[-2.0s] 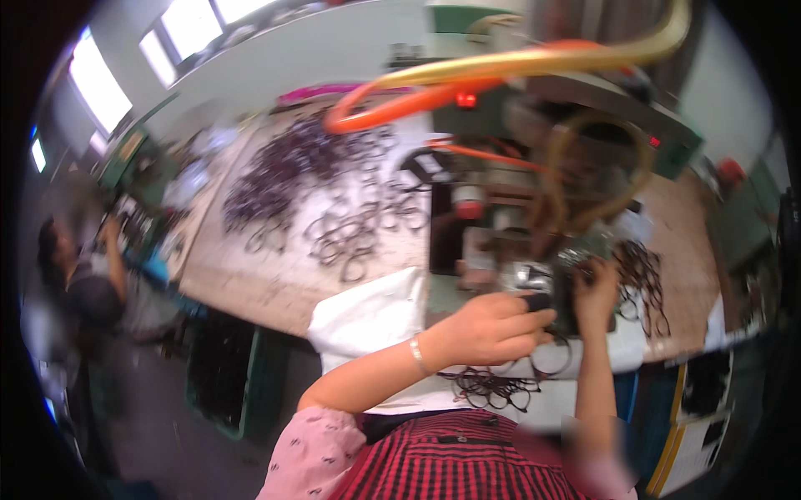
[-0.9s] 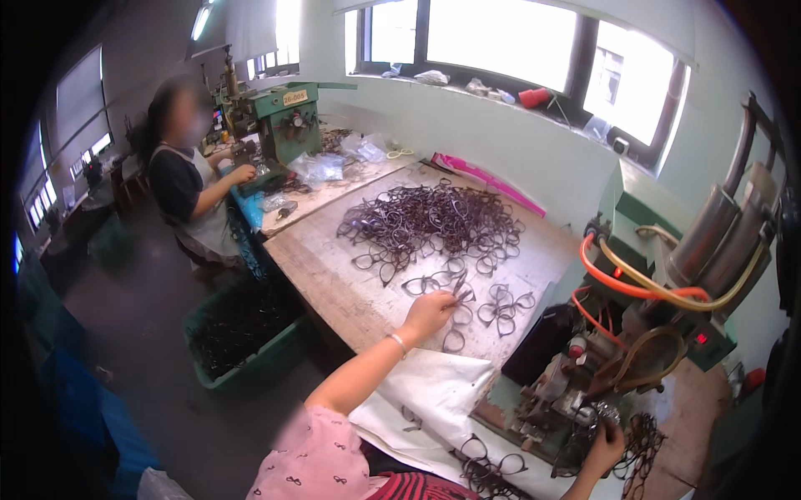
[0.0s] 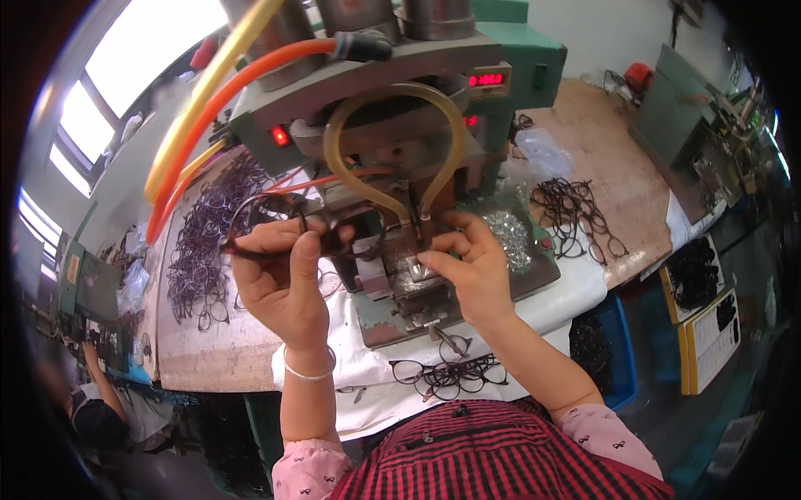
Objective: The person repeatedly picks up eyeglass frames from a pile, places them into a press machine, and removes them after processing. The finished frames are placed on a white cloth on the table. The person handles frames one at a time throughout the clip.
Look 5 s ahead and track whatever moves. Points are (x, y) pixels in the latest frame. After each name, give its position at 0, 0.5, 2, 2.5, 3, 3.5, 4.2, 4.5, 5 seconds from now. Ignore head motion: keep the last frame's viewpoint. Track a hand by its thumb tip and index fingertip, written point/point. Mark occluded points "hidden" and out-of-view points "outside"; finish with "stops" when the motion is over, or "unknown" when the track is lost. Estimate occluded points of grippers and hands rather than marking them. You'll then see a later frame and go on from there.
dark eyeglass frame: (290, 231) (435, 315) (455, 316) (455, 316) (455, 316) hidden hidden hidden hidden
dark eyeglass frame: hidden (282, 272) (282, 272) (277, 280) (277, 274) (315, 267) (361, 307) (455, 304) (444, 316)
left hand: (311, 237)/(288, 241) (426, 330)/(412, 332) (315, 287)/(311, 284) (285, 289)/(284, 291) (274, 284)/(279, 281) (312, 273)/(297, 260) (362, 305)/(360, 310) (446, 321)/(448, 323) (419, 344)/(426, 330)
right hand: (425, 256)/(437, 220) (523, 254)/(528, 243) (464, 258)/(463, 244) (422, 261)/(435, 221) (451, 253)/(450, 243) (430, 255)/(431, 232) (461, 265)/(453, 235) (515, 241)/(518, 234) (517, 235)/(518, 229)

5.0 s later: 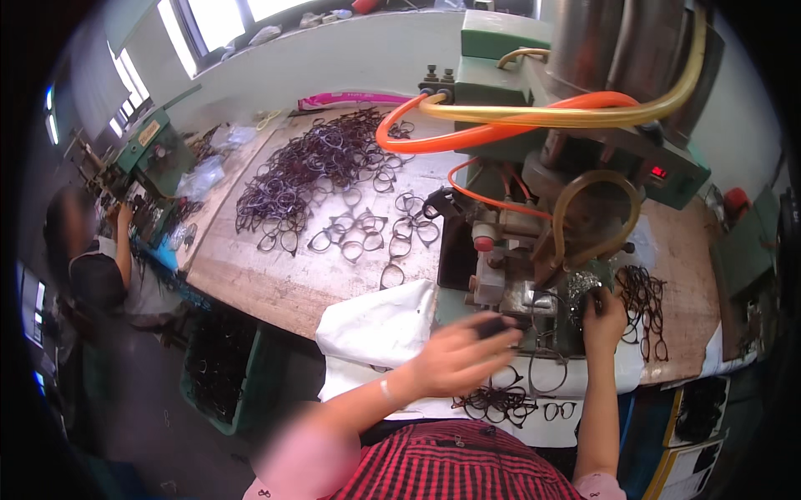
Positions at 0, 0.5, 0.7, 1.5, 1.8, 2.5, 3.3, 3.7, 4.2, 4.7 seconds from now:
dark eyeglass frame: (333, 234) (332, 232) (355, 233) (490, 222) (527, 331) (545, 345) (554, 338) (554, 338) (554, 338) hidden
dark eyeglass frame: (363, 245) (362, 241) (346, 254) (450, 217) (500, 369) (527, 369) (532, 357) (530, 345) (527, 336) (539, 342)
left hand: (494, 361)/(510, 350) (375, 227)/(356, 224) (352, 235)/(351, 239) (461, 236)/(458, 225) (493, 369)/(483, 372) (516, 350)/(530, 354) (523, 354)/(532, 349) (525, 340)/(529, 335) (507, 373)/(507, 368) (528, 354)/(526, 352)
right hand: (593, 299)/(595, 294) (584, 302)/(586, 293) (595, 332)/(599, 326) (535, 288)/(552, 258) (593, 333)/(601, 318) (597, 298)/(600, 290) (583, 322)/(587, 313) (541, 285)/(565, 250) (551, 308)/(557, 266) (578, 298)/(585, 291)

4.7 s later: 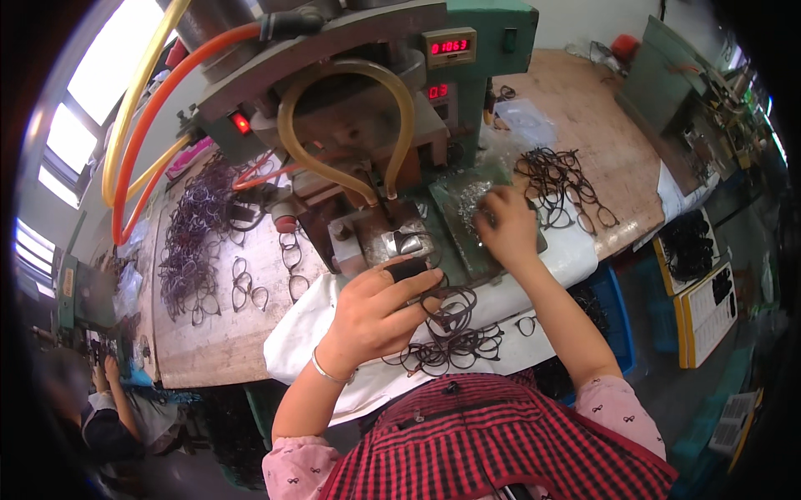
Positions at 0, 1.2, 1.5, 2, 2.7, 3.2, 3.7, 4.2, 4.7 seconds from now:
dark eyeglass frame: (250, 292) (263, 265) (248, 292) (426, 280) (431, 287) (431, 287) (431, 287) (431, 287) hidden
dark eyeglass frame: hidden hidden hidden (280, 278) (280, 278) (281, 282) (270, 271) (398, 297) (431, 293)
left hand: (430, 301)/(423, 303) (258, 262)/(253, 264) (261, 284)/(243, 281) (412, 303)/(419, 302) (275, 304)/(268, 297) (279, 298)/(279, 291) (272, 278)/(261, 274) (371, 299)/(366, 304) (423, 307)/(423, 302)
right hand: (481, 213)/(483, 203) (432, 220)/(429, 196) (405, 230)/(411, 179) (496, 217)/(497, 206) (493, 212)/(497, 208) (518, 227)/(516, 220) (409, 231)/(415, 186) (469, 224)/(466, 201) (489, 202)/(492, 197)

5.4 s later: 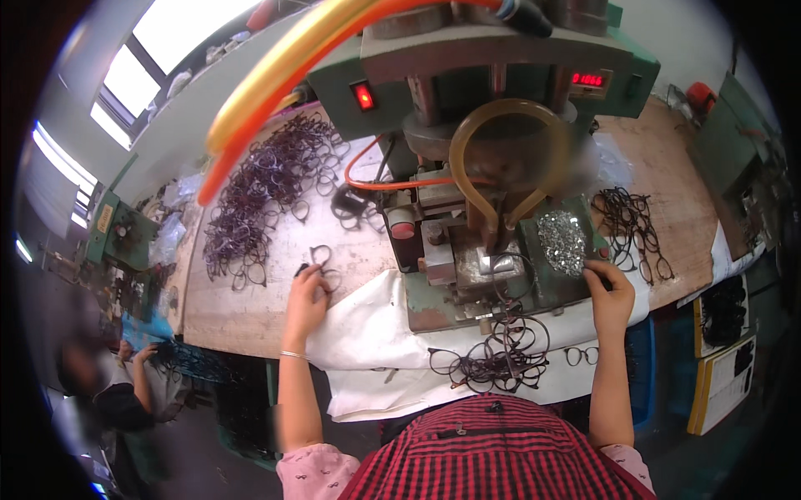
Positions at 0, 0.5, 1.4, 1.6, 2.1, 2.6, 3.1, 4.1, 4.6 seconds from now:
dark eyeglass frame: (324, 267) (363, 265) (529, 314) (522, 321) (516, 328) (516, 328) (516, 328) hidden hidden
dark eyeglass frame: hidden hidden hidden (350, 219) (332, 192) (317, 253) (356, 204) (522, 303) (521, 302)
dark eyeglass frame: hidden hidden hidden hidden (322, 239) (322, 239) (322, 239) (322, 239) (345, 233)
left hand: (323, 290)/(326, 285) (331, 260)/(339, 262) (516, 331)/(493, 323) (510, 337)/(495, 325) (348, 214)/(353, 203) (315, 252)/(313, 257) (378, 230)/(366, 220) (478, 340)/(485, 326) (362, 244)/(354, 232)
right hand: (584, 271)/(585, 262) (507, 248)/(521, 209) (567, 238)/(570, 235) (564, 241)/(565, 234) (565, 251)/(566, 244) (532, 257)/(533, 237) (496, 252)/(511, 210) (562, 249)/(569, 242) (578, 249)/(579, 243)

